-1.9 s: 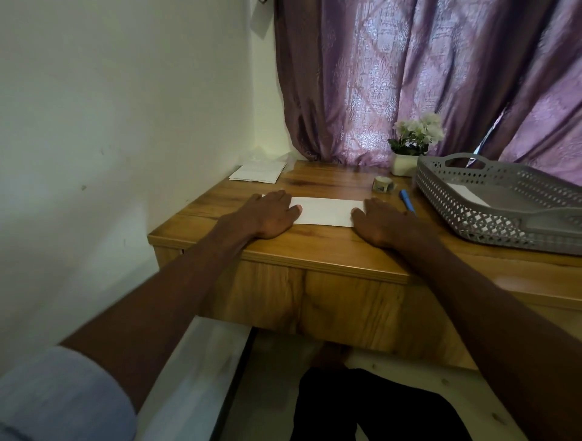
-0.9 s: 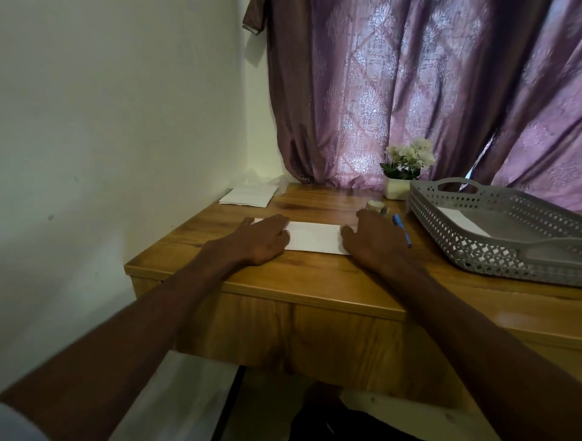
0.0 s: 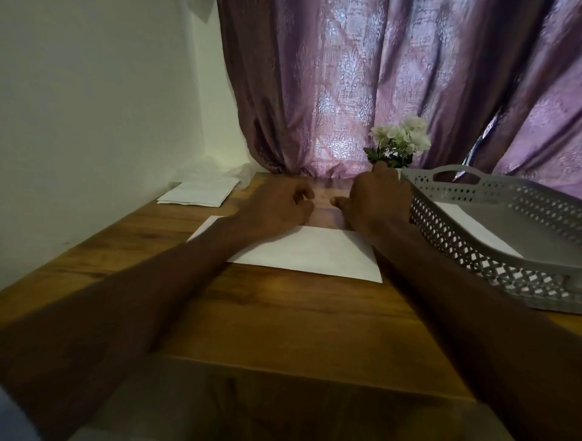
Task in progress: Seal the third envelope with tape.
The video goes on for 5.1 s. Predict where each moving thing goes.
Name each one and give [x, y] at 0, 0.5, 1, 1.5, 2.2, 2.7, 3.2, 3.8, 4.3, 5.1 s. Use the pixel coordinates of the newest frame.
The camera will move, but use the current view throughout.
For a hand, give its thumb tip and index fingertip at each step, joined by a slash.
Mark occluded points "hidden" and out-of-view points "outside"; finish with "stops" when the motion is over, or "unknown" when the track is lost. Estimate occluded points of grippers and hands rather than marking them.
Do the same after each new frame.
small roll of printed tape: hidden hidden [317, 191] [310, 191] [312, 193] [352, 201] hidden hidden hidden hidden
stamp-like piece of tape: hidden hidden hidden hidden [297, 183] [301, 180] [307, 179] stops
left hand: [311, 202]/[313, 200] [308, 219]/[318, 220] [284, 161]/[293, 170] [296, 175]/[308, 181] [290, 174]/[296, 178] [295, 175]/[294, 176] [300, 174]/[303, 174] [310, 169]/[307, 171] [313, 173]/[308, 173] [310, 170]/[302, 180]
right hand: [334, 197]/[359, 191] [352, 203]/[364, 192] [320, 202]/[320, 190] [324, 195]/[319, 186] [318, 198]/[314, 195] [351, 202]/[365, 206] [323, 165]/[321, 179] [311, 173]/[314, 178] [311, 182]/[312, 181] [313, 177]/[308, 180]

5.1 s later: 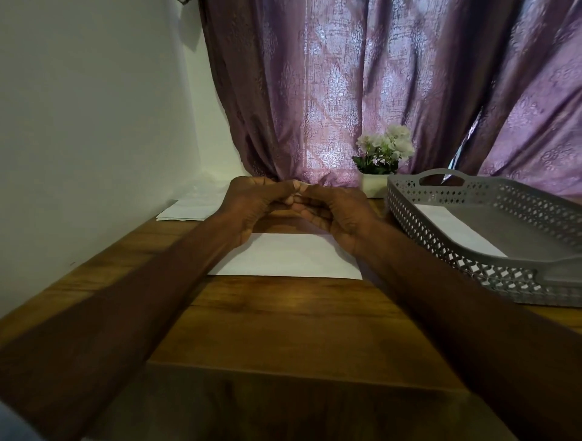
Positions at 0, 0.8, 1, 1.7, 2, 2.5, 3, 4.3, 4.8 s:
stamp-like piece of tape: [298, 187] [298, 193] [298, 193] [300, 188] [304, 192] [313, 193] [320, 218] hidden hidden
left hand: [298, 183]/[291, 192] [295, 190]/[297, 192] [295, 189]/[295, 190] [294, 186]/[298, 185] [299, 191]/[300, 189] [305, 212]/[300, 220] [314, 238]/[307, 235] [336, 261]/[337, 245] [334, 259]/[335, 245]
right hand: [301, 189]/[297, 191] [299, 195]/[299, 197] [296, 195]/[297, 197] [307, 187]/[312, 189] [312, 194]/[315, 194] [322, 196]/[323, 196] [333, 220]/[326, 213] [346, 264]/[343, 260] [337, 270]/[333, 241]

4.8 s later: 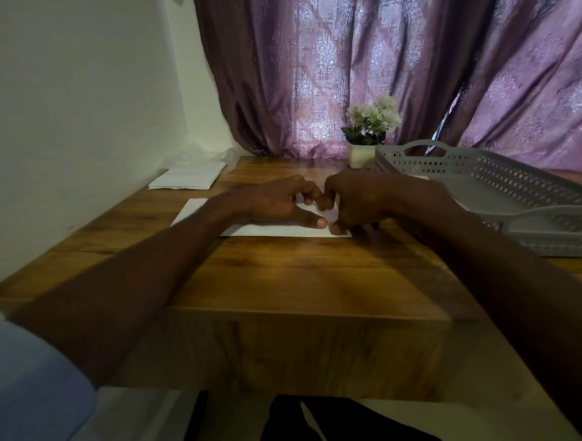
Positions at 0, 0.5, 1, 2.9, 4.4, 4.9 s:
right hand: [329, 231]/[325, 206] [332, 228]/[339, 212] [334, 230]/[340, 230] [350, 239]/[343, 238] [350, 241]/[336, 229] [345, 240]/[337, 218]

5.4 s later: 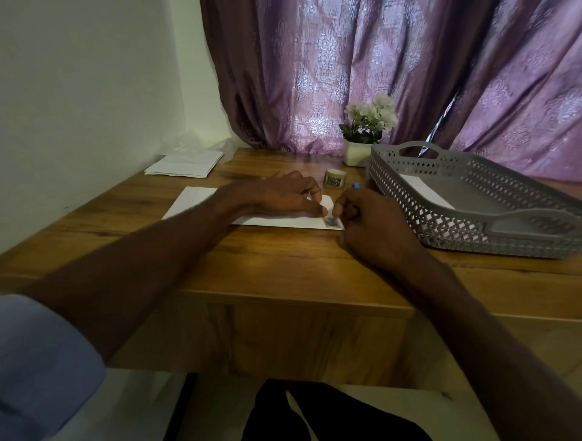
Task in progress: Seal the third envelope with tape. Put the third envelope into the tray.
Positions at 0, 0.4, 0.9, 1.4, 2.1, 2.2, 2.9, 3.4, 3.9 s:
white envelope: [256, 219] [256, 219] [256, 219] [256, 219] [255, 203] [255, 197] [274, 136] [423, 62] [450, 170]
stamp-like piece of tape: [331, 222] [331, 221] [331, 221] [331, 221] [331, 225] [330, 226] [338, 205] [416, 161] hidden
left hand: [323, 218]/[318, 215] [326, 205]/[320, 204] [232, 179]/[218, 168] [196, 201]/[171, 203] [182, 200]/[173, 187] [181, 194]/[171, 184] [159, 138]/[164, 142] [320, 17]/[322, 24] [394, 121]/[370, 118]
right hand: [343, 234]/[333, 223] [344, 224]/[340, 209] [343, 231]/[337, 197] [346, 237]/[337, 210] [343, 214]/[333, 194] [339, 189]/[331, 180] [324, 127]/[318, 122] [465, 78]/[464, 67] [487, 192]/[492, 188]

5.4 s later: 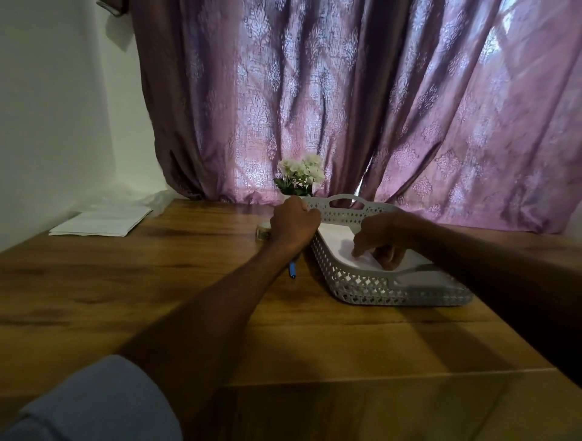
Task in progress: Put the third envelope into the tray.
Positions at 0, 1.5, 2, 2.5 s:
small roll of printed tape: [264, 233] [229, 223] [228, 229] [228, 229]
left hand: [315, 210]/[308, 211] [202, 247]/[198, 232] [200, 248]/[197, 235] [194, 249]/[190, 237]
right hand: [359, 257]/[372, 254] [219, 226]/[242, 209] [276, 240]/[284, 234] [272, 252]/[275, 257]

